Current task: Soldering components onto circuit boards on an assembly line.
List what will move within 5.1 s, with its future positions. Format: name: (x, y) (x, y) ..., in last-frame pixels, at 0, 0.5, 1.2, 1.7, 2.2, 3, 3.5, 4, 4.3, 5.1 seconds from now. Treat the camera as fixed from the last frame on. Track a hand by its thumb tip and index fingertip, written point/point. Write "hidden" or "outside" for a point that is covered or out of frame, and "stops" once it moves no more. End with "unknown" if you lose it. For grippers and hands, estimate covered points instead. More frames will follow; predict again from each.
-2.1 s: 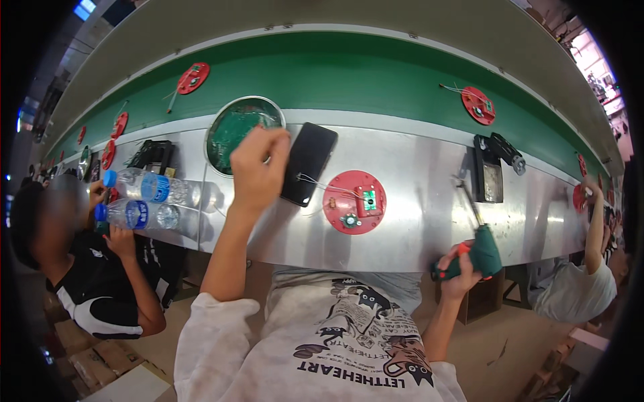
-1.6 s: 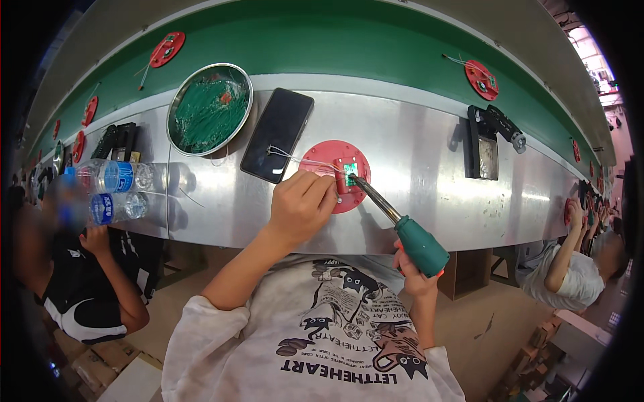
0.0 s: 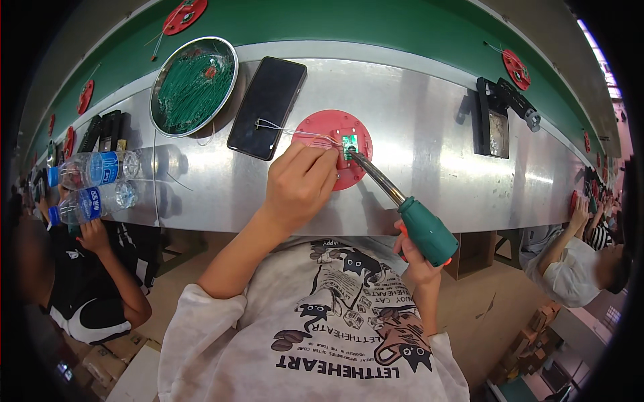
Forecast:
green soldering gun: (421, 224) (421, 222) (469, 222) (512, 228) (528, 261) (486, 208) (482, 202) stops
red disc with circuit board: (334, 149) (330, 149) (340, 148) (372, 154) (378, 157) outside stops
red disc with circuit board: (185, 15) (185, 15) (185, 15) (185, 15) (185, 15) (185, 15) outside (328, 141) (322, 142) (322, 142)
left hand: (331, 162)/(335, 152) (332, 165)/(336, 153) (331, 166)/(334, 154) (330, 163)/(332, 154) (324, 164)/(329, 156) (347, 18)/outside outside (312, 130)/(308, 120) (214, 81)/(217, 68) (221, 71)/(219, 72)
right hand: (399, 238)/(403, 221) (403, 237)/(403, 218) (453, 233)/(452, 204) (503, 231)/(508, 227) (505, 243)/(508, 238) (471, 208)/(468, 195) (465, 204)/(463, 190) (468, 203)/(464, 189) (470, 200)/(463, 188) (474, 203)/(463, 189)

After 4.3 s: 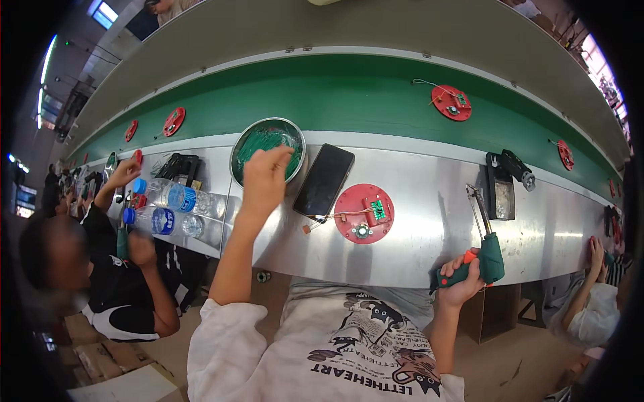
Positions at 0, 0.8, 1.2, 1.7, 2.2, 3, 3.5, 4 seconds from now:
green soldering gun: (489, 255) (490, 256) (490, 255) (484, 266) (436, 269) stops
left hand: (290, 157)/(291, 147) (289, 147)/(287, 147) (288, 147)/(285, 148) (304, 149)/(306, 147) (365, 217)/(365, 213) (366, 218)/(365, 213) (361, 220)/(364, 209) (365, 224)/(367, 213)
right hand: (478, 258)/(473, 249) (481, 260)/(473, 250) (480, 259)/(473, 249) (470, 275)/(465, 257) (422, 280)/(423, 264) stops

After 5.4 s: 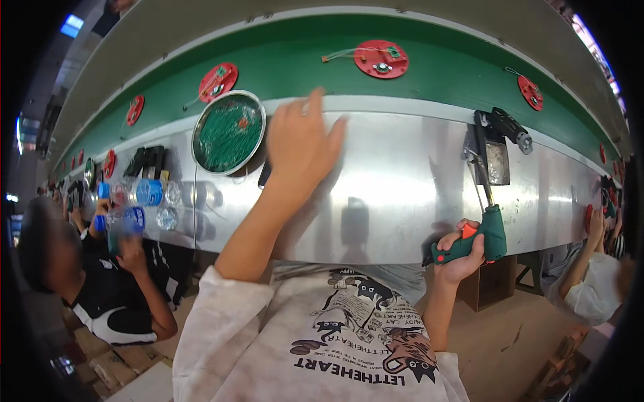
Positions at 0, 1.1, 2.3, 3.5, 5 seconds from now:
green soldering gun: (491, 230) (486, 226) (485, 226) (481, 223) (475, 221)
black smartphone: (266, 173) (340, 129) (332, 138) (313, 139) (296, 144)
left hand: (341, 126)/(318, 98) (330, 149)/(332, 94) (322, 122)/(329, 112) (308, 123)/(311, 115) (284, 109)/(305, 113)
right hand: (484, 234)/(469, 222) (476, 228)/(467, 219) (472, 229)/(466, 218) (468, 225)/(460, 215) (461, 223)/(454, 213)

